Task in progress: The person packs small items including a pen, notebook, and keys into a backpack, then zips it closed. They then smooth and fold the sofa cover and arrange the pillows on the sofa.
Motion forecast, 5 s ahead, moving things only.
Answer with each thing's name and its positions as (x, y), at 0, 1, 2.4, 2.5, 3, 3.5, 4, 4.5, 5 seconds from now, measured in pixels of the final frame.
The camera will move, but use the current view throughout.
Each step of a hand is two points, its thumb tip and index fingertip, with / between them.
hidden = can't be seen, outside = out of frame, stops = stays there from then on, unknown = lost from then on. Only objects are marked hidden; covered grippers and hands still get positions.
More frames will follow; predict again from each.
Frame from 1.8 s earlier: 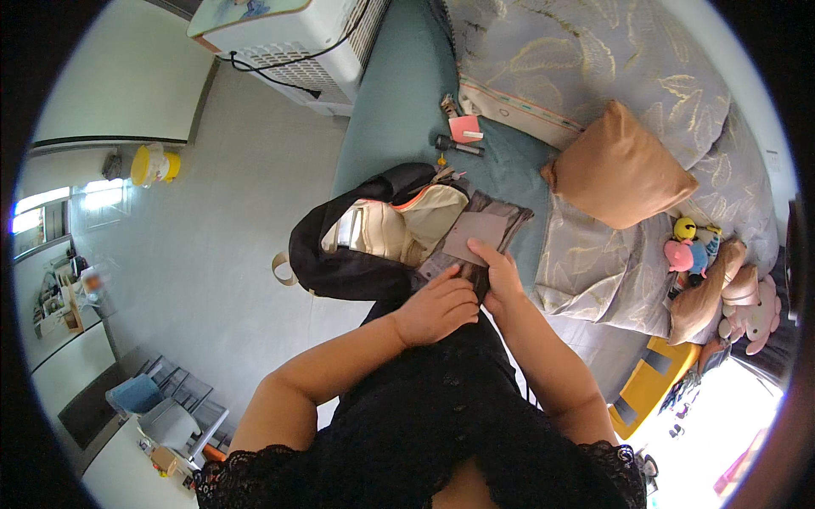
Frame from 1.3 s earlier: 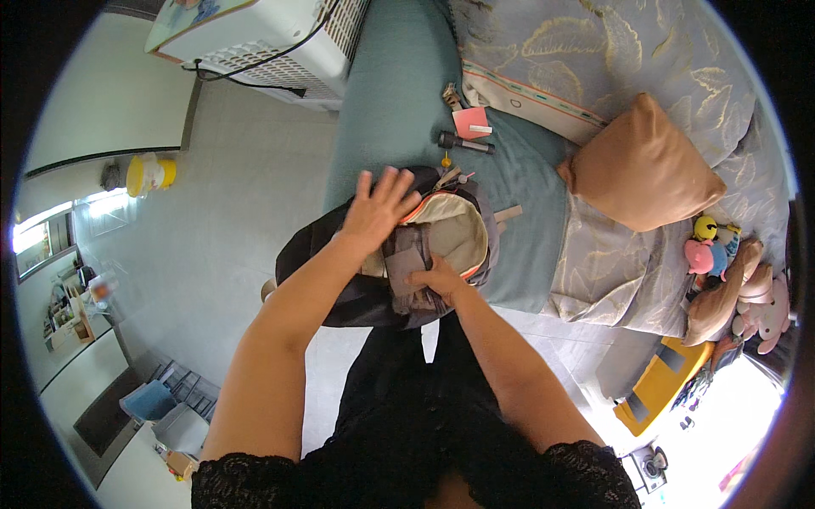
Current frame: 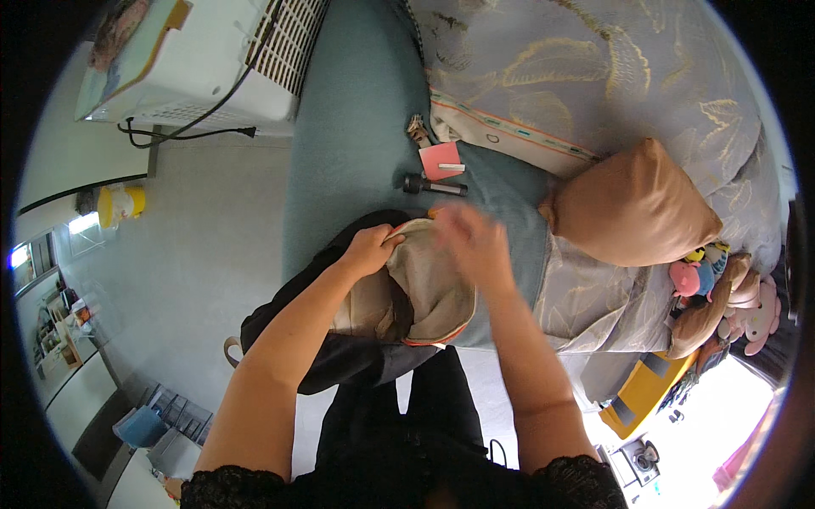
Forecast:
black flashlight: (433, 186) (384, 280) (383, 293) stops
small white stick: (452, 167) (452, 167) (426, 204) (424, 212) (413, 252) (367, 310) (182, 27) (162, 40) hidden
left hand: (404, 235)/(393, 236) (407, 222)/(407, 226) (409, 201)/(420, 199) (404, 209)/(414, 205) (370, 263)/(381, 254) (310, 323)/(336, 332) (149, 46)/(149, 57) (384, 278)/(374, 265) (387, 290)/(382, 282)
right hand: (434, 237)/(430, 229) (373, 303)/(388, 282) (434, 217)/(434, 215) (436, 221)/(432, 219) (444, 257)/(426, 251) (381, 318)/(379, 305) (349, 299)/(356, 253) (453, 203)/(456, 200) (453, 169)/(466, 159)

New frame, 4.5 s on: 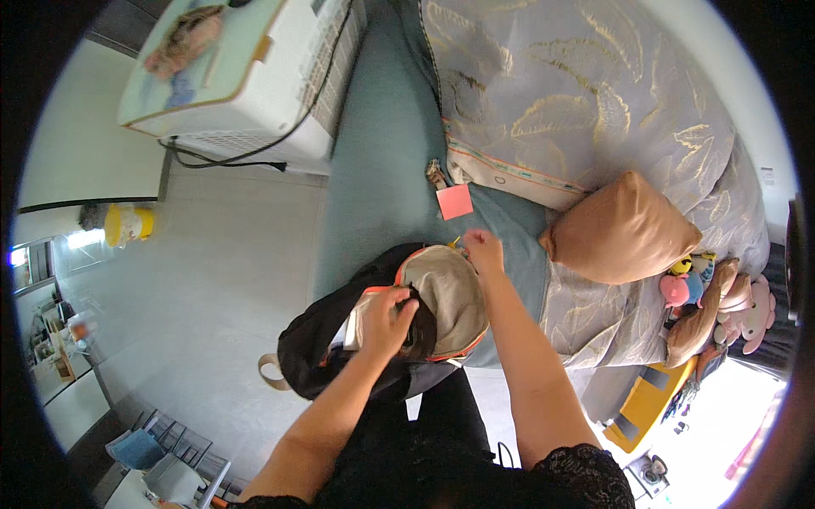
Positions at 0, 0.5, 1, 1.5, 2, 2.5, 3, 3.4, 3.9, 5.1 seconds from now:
pink sticky note pad: (455, 201) (455, 204) (409, 276) (399, 294) (400, 300) (399, 302) (398, 319) (398, 343) (385, 330) (386, 327)
bunch of keys: (436, 174) (436, 174) (438, 175) (441, 182) (438, 165) (436, 157) (470, 214) (463, 310) (424, 342) (393, 316)
left hand: (412, 301)/(402, 291) (411, 314)/(406, 307) (398, 280)/(396, 277) (388, 298)/(390, 297) (390, 303)/(390, 299) (390, 303)/(390, 298) (386, 320)/(389, 315) (389, 344)/(390, 341) (392, 344)/(377, 322) (368, 360)/(357, 342)
right hand: (463, 237)/(464, 234) (460, 208)/(470, 199) (443, 202)/(448, 195) (451, 194)/(447, 195) (431, 159)/(447, 177) (429, 155)/(443, 152) (482, 198)/(464, 198) (474, 285)/(455, 291) (431, 321)/(413, 324) (438, 331)/(444, 312)

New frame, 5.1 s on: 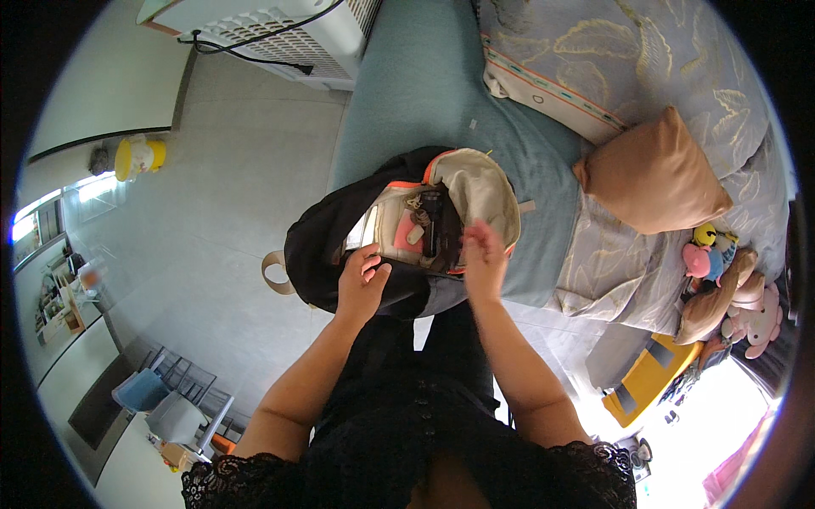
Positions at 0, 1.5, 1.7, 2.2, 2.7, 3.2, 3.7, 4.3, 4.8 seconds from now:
black backpack with orange trim: (397, 232) (408, 232) (406, 231) (403, 229) (406, 235) (404, 232) (409, 234) (403, 236) (409, 243)
left hand: (386, 267)/(375, 247) (462, 309)/(465, 298) (428, 298)/(429, 291) (396, 298)/(387, 293) (393, 208)/(384, 192) (400, 167)/(405, 171) (377, 216)/(378, 234) (358, 280)/(368, 297) (396, 303)/(403, 316)
right hand: (466, 240)/(474, 222) (452, 283)/(449, 279) (453, 272)/(448, 268) (441, 181)/(436, 170) (408, 190)/(402, 175) (452, 170)/(449, 166) (450, 172)/(438, 161) (425, 166)/(417, 158) (402, 249)/(403, 250)

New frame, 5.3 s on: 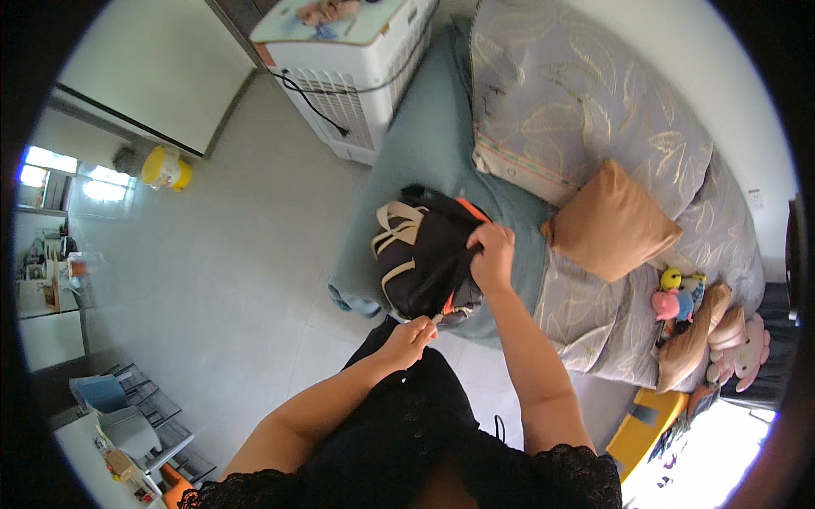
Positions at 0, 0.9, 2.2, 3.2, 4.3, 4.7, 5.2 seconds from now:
black backpack with orange trim: (430, 255) (138, 110) outside outside stops
white pen: hidden hidden (442, 235) (442, 235) (442, 235) (441, 230) (469, 113)
left hand: (434, 327)/(431, 339) (188, 234)/(189, 162) unknown

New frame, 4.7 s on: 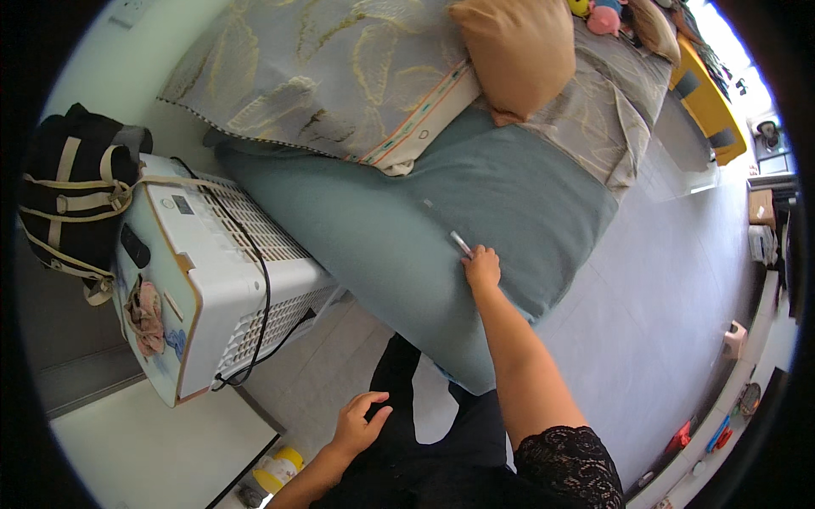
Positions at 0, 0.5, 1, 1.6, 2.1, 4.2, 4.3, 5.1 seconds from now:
black backpack with orange trim: (79, 193) (79, 193) (79, 193) (65, 188) (52, 205) (59, 178) stops
white pen: (462, 246) (338, 180) (78, 187) (61, 114) (77, 137) hidden hidden hidden
left hand: (390, 410)/(386, 396) (338, 386)/(326, 362) unknown
right hand: (467, 260)/(476, 252) (360, 205)/(359, 201) (98, 194)/(102, 190) unknown

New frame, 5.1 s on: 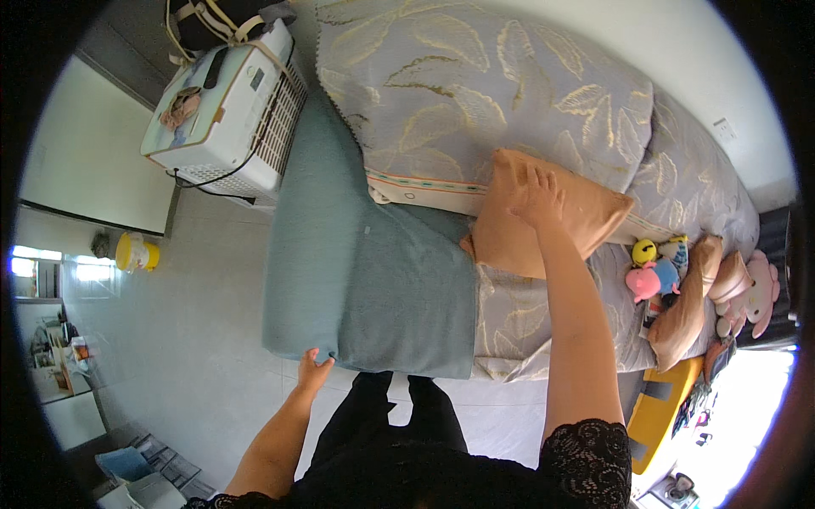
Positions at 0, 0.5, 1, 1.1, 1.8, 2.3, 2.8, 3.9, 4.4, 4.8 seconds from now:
tan square cushion: (545, 214) (535, 306) (455, 364) (466, 361) (511, 298) stops
teal sofa cover: (363, 261) (363, 261) (363, 261) (363, 261) (363, 261) (363, 261) (385, 266) (372, 256) (374, 252) (379, 258)
left hand: (333, 361)/(316, 351) (320, 339)/(309, 330) (392, 403)/(386, 368) (383, 415)/(371, 382) (222, 387)/(216, 377) (187, 342)/(186, 336) (192, 277)/(198, 270) (282, 200)/(278, 201) (297, 204)/(297, 201) (297, 269)/(316, 257)
right hand: (521, 205)/(533, 169) (517, 329)/(529, 325) (465, 383)/(478, 363) (463, 368)/(470, 340) (306, 331)/(319, 301) (289, 323)/(307, 320) (284, 337)/(297, 354) (241, 319)/(243, 322) (271, 312)/(279, 321) (277, 304)/(296, 314)

